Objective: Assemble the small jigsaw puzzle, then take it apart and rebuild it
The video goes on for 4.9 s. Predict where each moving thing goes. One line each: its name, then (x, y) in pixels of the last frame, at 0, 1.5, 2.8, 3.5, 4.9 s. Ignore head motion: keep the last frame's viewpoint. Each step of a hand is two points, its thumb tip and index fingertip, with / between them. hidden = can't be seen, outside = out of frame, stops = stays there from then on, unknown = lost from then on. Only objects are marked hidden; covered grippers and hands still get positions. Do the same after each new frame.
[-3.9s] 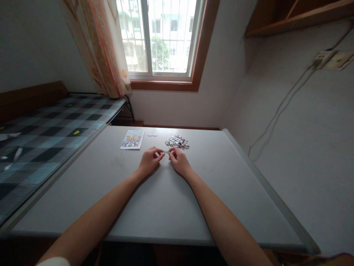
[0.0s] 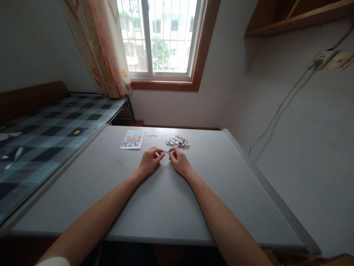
joined pair of light blue puzzle pieces: (166, 152) (194, 147) (185, 135) stops
pile of loose puzzle pieces: (178, 142) (178, 142) (170, 141) (166, 144) (167, 144)
left hand: (164, 154)/(164, 154) (164, 154)/(166, 152) (167, 158)/(170, 159) stops
right hand: (169, 153)/(168, 154) (196, 147)/(196, 148) (165, 141)/(170, 136) (160, 142)/(164, 136) (182, 146)/(189, 141)

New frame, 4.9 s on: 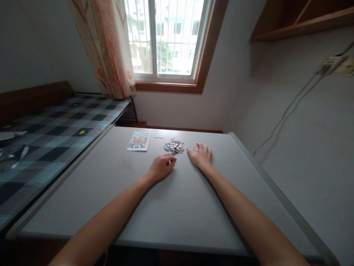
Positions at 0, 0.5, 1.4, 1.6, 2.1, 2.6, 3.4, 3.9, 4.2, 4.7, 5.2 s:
left hand: (174, 162)/(177, 162) (174, 163)/(177, 163) (175, 162)/(177, 164) (175, 163)/(177, 164) (175, 163)/(178, 164) (174, 159)/(168, 168) (170, 159)/(172, 154) (171, 160)/(172, 158) (174, 162)/(174, 153) (172, 160)/(170, 150) (178, 156)/(168, 142)
right hand: (188, 149)/(195, 143) (186, 141)/(193, 136) (185, 141)/(190, 137) (185, 141)/(191, 137) (184, 145)/(188, 139) (184, 153)/(182, 148) (175, 160)/(174, 154) (179, 157)/(176, 153) (180, 156)/(179, 156) (181, 156)/(182, 155) (184, 155)/(185, 156)

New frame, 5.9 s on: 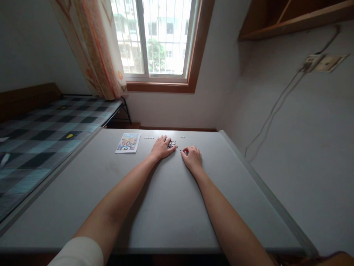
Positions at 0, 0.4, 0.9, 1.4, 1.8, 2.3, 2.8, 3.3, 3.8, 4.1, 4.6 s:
small multicolored puzzle piece: (181, 151) (181, 151) (171, 151) (170, 152) (170, 153) (170, 153) (171, 151) (171, 152) (171, 152) (174, 150) (171, 152)
left hand: (176, 147)/(171, 139) (175, 146)/(171, 137) (166, 155)/(168, 147) (167, 155)/(169, 155) (168, 156)/(169, 158) (169, 157)/(170, 158) (167, 155)/(168, 154) (168, 157)/(171, 153) (169, 157)/(168, 155) (166, 153)/(165, 152) (168, 155)/(167, 154)
right hand: (183, 151)/(183, 152) (183, 152)/(184, 152) (170, 152)/(172, 152) (170, 153)/(169, 152) (169, 154)/(168, 151) (169, 155)/(169, 151) (172, 153)/(169, 150) (171, 154)/(170, 149) (170, 152)/(169, 149) (174, 150)/(174, 152) (171, 153)/(171, 154)

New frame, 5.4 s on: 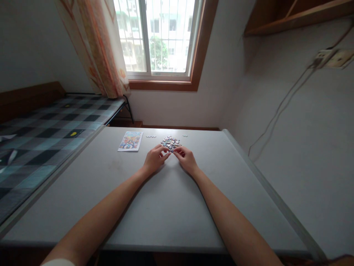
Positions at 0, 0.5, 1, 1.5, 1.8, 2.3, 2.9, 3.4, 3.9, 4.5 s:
small dark patterned puzzle piece: (169, 151) (169, 151) (169, 151) (169, 151) (169, 151) (169, 151) (169, 152) (170, 151) (157, 146) hidden
left hand: (170, 153)/(170, 152) (169, 153)/(170, 151) (169, 153)/(170, 151) (170, 153)/(170, 151) (169, 153)/(170, 151) (169, 153)/(170, 151) (169, 153)/(170, 151) (169, 154)/(172, 152) (157, 147)/(158, 146) (161, 152)/(158, 152)

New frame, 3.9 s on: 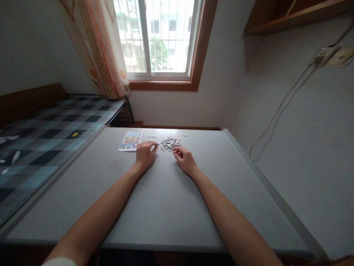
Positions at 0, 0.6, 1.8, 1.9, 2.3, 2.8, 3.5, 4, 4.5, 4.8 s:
small dark patterned puzzle piece: (158, 146) hidden hidden hidden hidden (159, 136) stops
left hand: (157, 147)/(159, 146) (161, 152)/(159, 152) (167, 143)/(161, 138) (168, 142)/(161, 137) (169, 142)/(161, 136) (169, 148)/(163, 140) (167, 157)/(163, 146) (167, 157)/(163, 146) (169, 158)/(170, 152) (169, 159)/(171, 158)
right hand: (174, 153)/(172, 152) (175, 154)/(171, 154) (174, 154)/(170, 154) (174, 154)/(171, 154) (174, 154)/(171, 154) (178, 152)/(174, 151) (169, 157)/(170, 153) (172, 156)/(172, 155) stops

